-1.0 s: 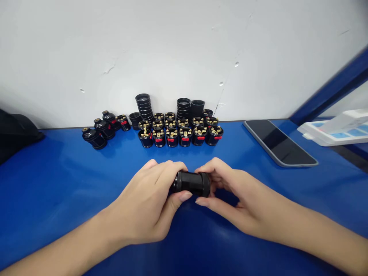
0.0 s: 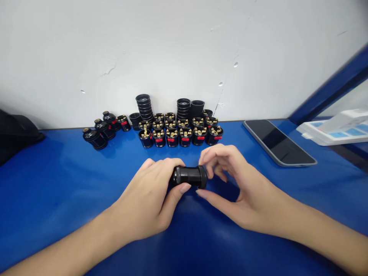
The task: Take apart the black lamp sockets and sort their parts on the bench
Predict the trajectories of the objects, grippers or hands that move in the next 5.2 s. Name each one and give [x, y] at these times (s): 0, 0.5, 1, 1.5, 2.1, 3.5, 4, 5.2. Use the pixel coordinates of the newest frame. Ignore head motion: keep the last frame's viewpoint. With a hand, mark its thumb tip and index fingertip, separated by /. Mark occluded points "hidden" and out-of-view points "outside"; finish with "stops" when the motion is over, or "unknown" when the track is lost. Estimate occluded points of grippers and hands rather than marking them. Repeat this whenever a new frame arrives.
black lamp socket body with red switch: [190, 176] [189, 175] [189, 175] [189, 174] [188, 173] [189, 172] [190, 174] [182, 183]
black threaded ring: [203, 177] [202, 174] [201, 173] [201, 174] [200, 172] [201, 172] [203, 172] [211, 162]
left hand: [183, 183]/[188, 176] [183, 183]/[188, 174] [182, 182]/[188, 173] [181, 182]/[187, 171] [180, 179]/[185, 168] [180, 179]/[184, 168] [183, 180]/[185, 172] [187, 188]/[188, 173]
right hand: [202, 189]/[202, 164] [202, 183]/[199, 163] [203, 184]/[197, 164] [202, 184]/[198, 165] [201, 182]/[198, 162] [199, 182]/[196, 165] [202, 175]/[197, 167] [210, 176]/[213, 141]

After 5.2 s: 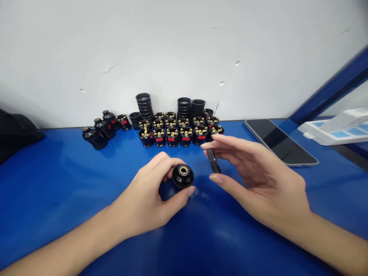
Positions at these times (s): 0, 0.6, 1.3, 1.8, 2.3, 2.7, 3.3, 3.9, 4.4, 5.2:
black lamp socket body with red switch: [183, 182] [198, 185] [196, 186] [197, 186] [197, 186] [197, 186] [200, 182] [194, 197] [195, 188] [195, 182]
black threaded ring: [213, 161] [199, 180] [126, 112] [132, 111] [132, 112] [133, 112] stops
black domed socket cap: [183, 174] [200, 177] [197, 177] [198, 178] [198, 177] [198, 178] [182, 176] hidden hidden [177, 178]
left hand: [188, 188]/[189, 173] [175, 183]/[194, 188] [123, 113]/[123, 117] [132, 112]/[130, 115] [134, 113]/[132, 115] [133, 115]/[133, 114] [195, 177]/[188, 185] [184, 171]/[172, 204] [181, 166]/[173, 197] [178, 160]/[177, 182]
right hand: [211, 176]/[214, 140] [206, 201]/[212, 151] [197, 191]/[188, 168] [198, 191]/[188, 170] [197, 191]/[187, 171] [198, 192]/[188, 171] [197, 193]/[193, 188] [202, 202]/[186, 193] [199, 196]/[193, 179] [206, 182]/[221, 191]

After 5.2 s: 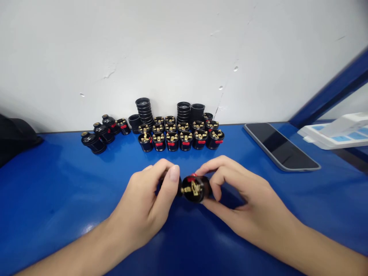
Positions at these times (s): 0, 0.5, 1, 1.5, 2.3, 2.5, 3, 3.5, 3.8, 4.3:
black lamp socket body with red switch: [195, 189] [200, 173] [200, 184] [199, 184] [197, 181] [191, 172] [144, 165] [123, 134] [119, 134] [119, 134]
black domed socket cap: [177, 186] [180, 168] [158, 139] [176, 99] [185, 103] stops
black lamp socket body with red switch: [95, 143] [95, 143] [95, 143] [95, 143] [95, 143] [95, 143] [95, 143] [97, 142] [97, 142] [152, 171]
black domed socket cap: [87, 138] [87, 138] [87, 138] [87, 138] [87, 138] [87, 138] [87, 138] [107, 148] [120, 154] [144, 166]
left hand: [178, 167]/[177, 189] [182, 178]/[182, 154] [168, 150]/[159, 135] [180, 108]/[179, 111] [191, 103]/[193, 99] [207, 138]/[209, 140] [145, 177]/[156, 166] [123, 133]/[128, 129] [95, 126]/[80, 125] [161, 172]/[152, 166]
right hand: [207, 189]/[222, 199] [202, 184]/[195, 163] [199, 191]/[192, 177] [200, 191]/[192, 177] [198, 188]/[199, 169] [204, 179]/[200, 174] [202, 186]/[195, 179] [202, 187]/[195, 179] [202, 188]/[195, 180] [198, 190]/[194, 170]

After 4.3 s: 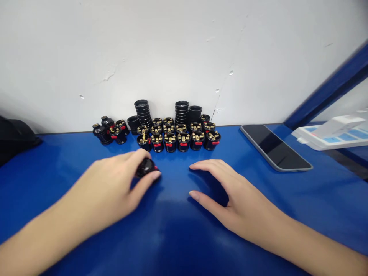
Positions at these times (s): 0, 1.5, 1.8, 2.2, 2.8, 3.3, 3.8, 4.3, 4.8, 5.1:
black lamp socket body with red switch: [149, 171] [188, 181] [188, 181] [188, 181] [186, 178] [186, 176] [186, 178] [183, 175] [179, 188] [183, 191]
black threaded ring: hidden [201, 179] [200, 177] [201, 177] [200, 173] [199, 174] [200, 173] [202, 174] [204, 168] [197, 182]
black domed socket cap: [142, 166] [174, 181] [173, 181] [173, 180] [171, 178] [172, 176] [171, 178] [168, 175] [179, 179] [184, 179]
left hand: [158, 172]/[150, 167] [182, 188]/[188, 174] [181, 188]/[187, 174] [180, 187]/[186, 172] [178, 184]/[184, 169] [177, 183]/[184, 169] [178, 184]/[185, 169] [177, 180]/[182, 167] [188, 190]/[186, 173] [178, 187]/[196, 180]
right hand: [194, 190]/[191, 170] [198, 191]/[198, 161] [202, 185]/[197, 168] [199, 195]/[196, 169] [199, 182]/[196, 166] [207, 170]/[212, 159] [197, 176]/[193, 166] [202, 183]/[199, 167] [204, 180]/[203, 146] [200, 196]/[204, 152]

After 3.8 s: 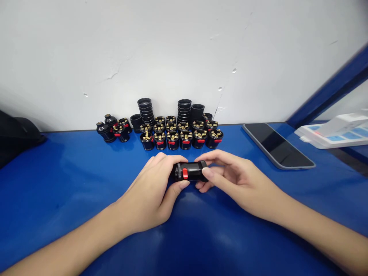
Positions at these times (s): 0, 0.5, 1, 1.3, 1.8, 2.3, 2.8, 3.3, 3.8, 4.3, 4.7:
black lamp socket body with red switch: [191, 171] [189, 167] [184, 181] [190, 182] [191, 182] [194, 188] [195, 188] [203, 187] [197, 195] [199, 185] [199, 187]
black threaded ring: [204, 169] [206, 169] [208, 163] [201, 177] [156, 134] [131, 113] [135, 114] stops
black domed socket cap: [177, 171] [174, 167] [184, 173] [191, 171] [192, 173] [195, 178] [196, 179] [184, 180] hidden hidden hidden
left hand: [181, 180]/[189, 165] [181, 175]/[186, 163] [192, 185]/[190, 169] [182, 182]/[200, 175] [152, 145]/[160, 141] [132, 116]/[131, 113] [136, 118]/[137, 117] [192, 174]/[181, 192] [179, 167]/[174, 201] [179, 165]/[172, 193] [179, 164]/[171, 195]
right hand: [201, 171]/[197, 162] [206, 178]/[203, 162] [208, 176]/[207, 142] [204, 191]/[209, 147] [194, 190]/[190, 156] [196, 192]/[190, 174] [195, 194]/[192, 182] [200, 198]/[198, 195] [200, 203]/[189, 191] [197, 192]/[190, 182] [197, 190]/[188, 179]

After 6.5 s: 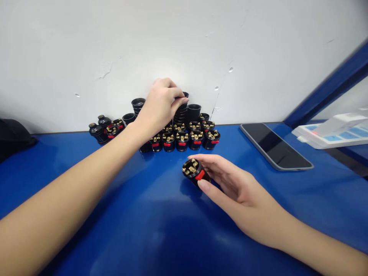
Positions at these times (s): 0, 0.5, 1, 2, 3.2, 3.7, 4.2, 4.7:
black lamp socket body with red switch: [196, 174] [193, 177] [172, 184] [186, 195] [109, 144] stops
black lamp socket with domed cap: [98, 133] [98, 133] [98, 133] [98, 133] [98, 133] [96, 138] [122, 178] [183, 184]
left hand: [187, 99]/[185, 102] [200, 119]/[197, 121] [163, 190]/[177, 178] [185, 198]/[187, 190] [107, 142]/[117, 153] [93, 131]/[96, 131] [122, 178]/[131, 174] [178, 194]/[184, 173]
right hand: [196, 180]/[189, 163] [194, 183]/[194, 163] [193, 192]/[183, 173] [202, 188]/[184, 185] [196, 191]/[187, 185] [196, 190]/[187, 186] [194, 193]/[185, 185] [193, 189]/[189, 177]

